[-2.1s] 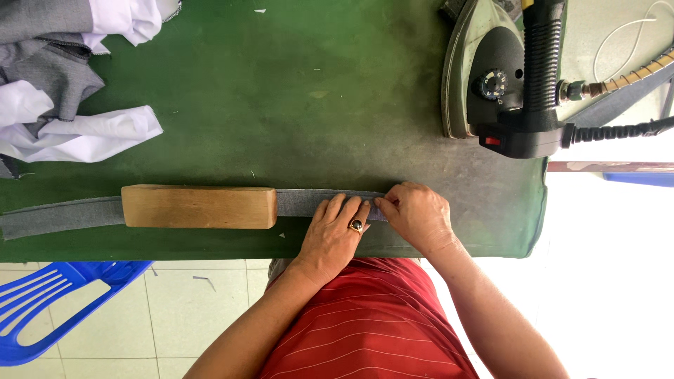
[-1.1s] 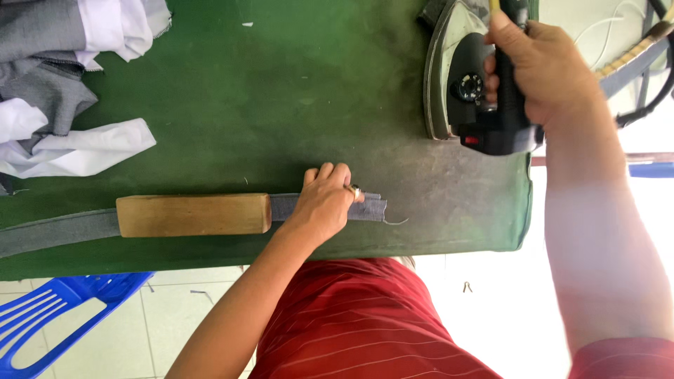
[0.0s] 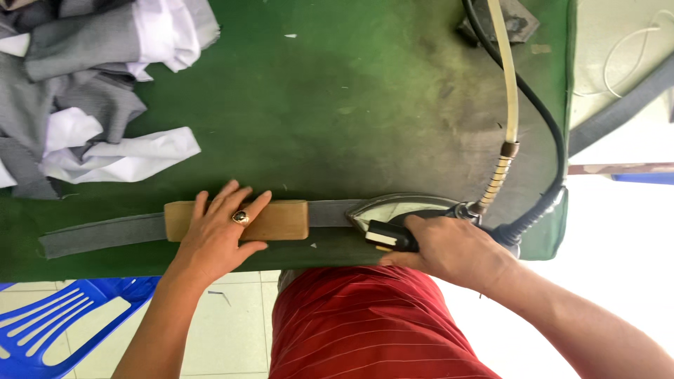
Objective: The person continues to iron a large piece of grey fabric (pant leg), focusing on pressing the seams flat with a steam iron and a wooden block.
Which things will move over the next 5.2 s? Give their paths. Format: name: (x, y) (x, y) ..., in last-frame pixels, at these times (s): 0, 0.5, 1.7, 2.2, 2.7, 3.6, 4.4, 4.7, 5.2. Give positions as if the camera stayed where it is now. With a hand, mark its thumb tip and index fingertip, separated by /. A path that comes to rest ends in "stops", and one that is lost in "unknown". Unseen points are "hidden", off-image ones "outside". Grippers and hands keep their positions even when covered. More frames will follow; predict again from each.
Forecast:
steam iron: (416, 223) (364, 215) (444, 221) (477, 226) (494, 242) (518, 63) stops
wooden pressing block: (237, 220) (191, 223) (311, 215) (348, 214) (371, 217) (379, 225) (337, 227) (314, 233) (143, 252)
left hand: (265, 247)/(269, 194) (225, 244)/(220, 195) (335, 242)/(340, 195) (366, 241)/(374, 194) (386, 244)/(398, 197) (415, 248)/(423, 191) (301, 247)/(279, 206) (298, 247)/(274, 207) (206, 244)/(178, 217)
right hand: (390, 262)/(418, 247) (326, 257)/(354, 234) (427, 251)/(453, 242) (455, 255)/(488, 252) (473, 243)/(506, 248) unknown

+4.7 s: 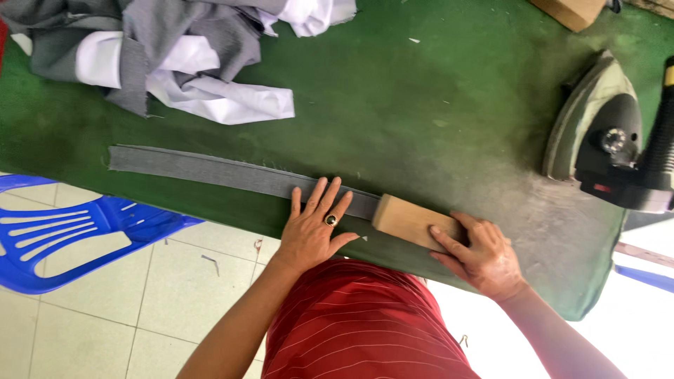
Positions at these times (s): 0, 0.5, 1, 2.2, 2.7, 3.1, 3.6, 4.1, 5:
wooden pressing block: (427, 226) (326, 192) (451, 237) (463, 155) stops
long grey fabric strip: (282, 183) (282, 183) (282, 183) (282, 183) (287, 186) (314, 198) (342, 198) (349, 194) (332, 190)
left hand: (356, 237)/(348, 193) (270, 207)/(255, 173) (361, 232)/(361, 191) (405, 237)/(412, 225) (422, 229)/(432, 215) (557, 146)/(534, 182) (221, 154)/(213, 166) (227, 169)/(183, 157) (325, 230)/(314, 191)
right hand: (437, 251)/(434, 231) (329, 214)/(321, 194) (460, 264)/(459, 243) (497, 259)/(491, 264) (434, 275)/(432, 294) (425, 216)/(419, 218) (464, 255)/(460, 239) (479, 253)/(502, 238) (540, 252)/(605, 241)

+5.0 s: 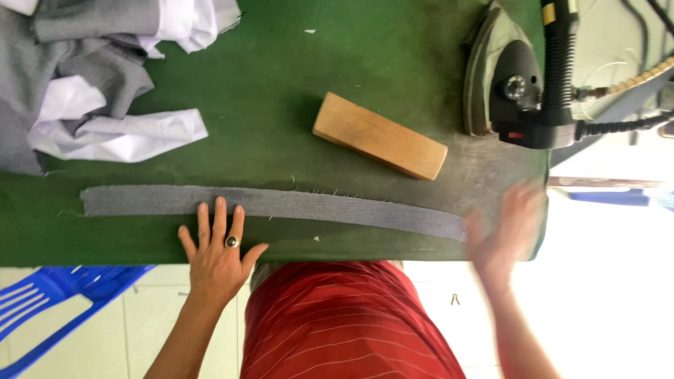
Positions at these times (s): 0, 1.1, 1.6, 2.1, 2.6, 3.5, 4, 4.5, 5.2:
steam iron: (521, 82) (349, 227) (250, 225) (337, 227) (278, 225) (179, 226) (115, 224) (41, 231) (205, 224)
left hand: (264, 245)/(240, 209) (149, 211)/(131, 208) (157, 196)/(166, 213) (225, 202)/(210, 213) (209, 208)/(203, 211) (148, 226)/(99, 206) (115, 234)/(67, 213) (39, 283)/outside (117, 170)/(88, 151)
right hand: (470, 210)/(518, 186) (324, 240)/(365, 233) (229, 243)/(270, 219) (330, 237)/(362, 222) (257, 241)/(293, 213) (148, 248)/(198, 212) (72, 236)/(136, 206) outside/(54, 213) (169, 254)/(213, 221)

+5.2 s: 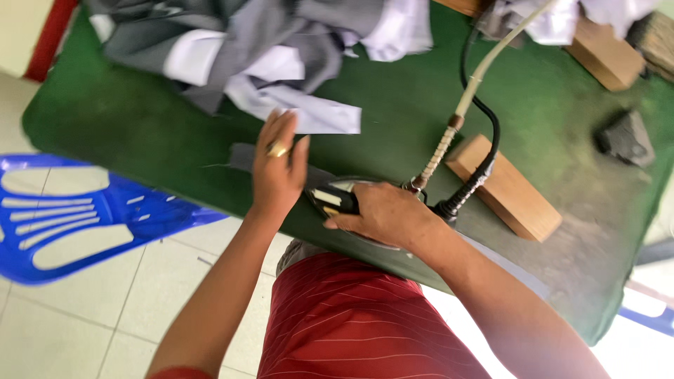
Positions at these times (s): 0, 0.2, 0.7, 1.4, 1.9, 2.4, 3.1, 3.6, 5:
steam iron: (363, 211) (410, 228) (469, 249) (472, 252) (425, 231) (464, 254) (554, 319) (564, 327) (643, 180)
wooden pressing block: (503, 187) (503, 187) (506, 190) (322, 192) (268, 171) (337, 194) (426, 233) (467, 252) (517, 283)
left hand: (311, 140)/(302, 117) (446, 137)/(457, 111) (496, 223)/(509, 199) (336, 222)/(362, 194) (285, 202)/(308, 166) (356, 229)/(379, 198) (442, 265)/(472, 240) (478, 283)/(517, 263) (528, 323)/(571, 293)
right hand: (331, 226)/(361, 211) (387, 246)/(411, 228) (460, 262)/(476, 254) (462, 267)/(478, 259) (390, 240)/(421, 235) (467, 274)/(474, 262) (566, 332)/(569, 337) (584, 343)/(582, 346) outside

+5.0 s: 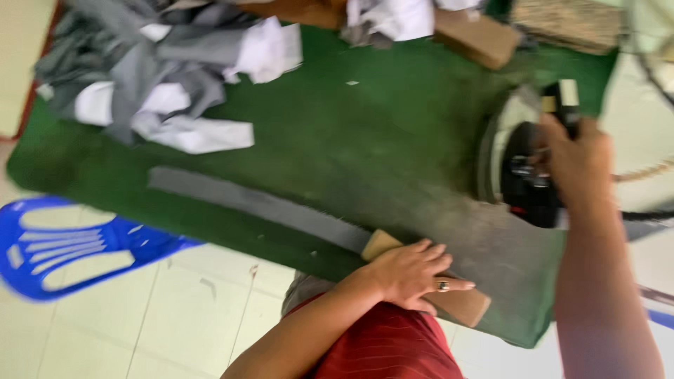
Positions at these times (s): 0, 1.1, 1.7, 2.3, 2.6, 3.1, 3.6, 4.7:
wooden pressing block: (427, 277) (336, 242) (163, 186) (250, 212) (448, 272) (396, 172) (413, 168) (413, 168)
long grey fabric strip: (300, 217) (300, 217) (300, 217) (300, 217) (300, 217) (285, 227) outside hidden
left hand: (433, 317)/(470, 282) (273, 236)/(260, 200) (144, 234)/(120, 220) (217, 209)/(190, 174) (277, 234)/(272, 199) (230, 199)/(239, 193) (391, 312)/(392, 216) (471, 272)/(460, 278)
right hand: (538, 123)/(548, 131) (347, 266)/(343, 241) (191, 210)/(174, 181) (273, 238)/(260, 208) (442, 297)/(457, 275) (332, 212)/(358, 171) outside/(527, 331) unknown

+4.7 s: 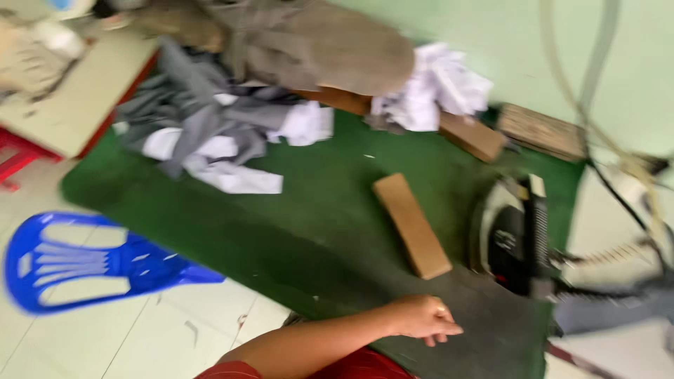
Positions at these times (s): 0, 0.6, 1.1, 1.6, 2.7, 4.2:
wooden pressing block: (412, 225) (389, 205) (399, 173) stops
grey and white fabric piece: (282, 119) (282, 119) (273, 114) (307, 255) (346, 250) (362, 249)
left hand: (458, 329)/(448, 336) (191, 167)/(192, 166) (236, 119)/(228, 115) (281, 313)/(290, 306) (287, 200)/(289, 209) (227, 133)/(227, 102)

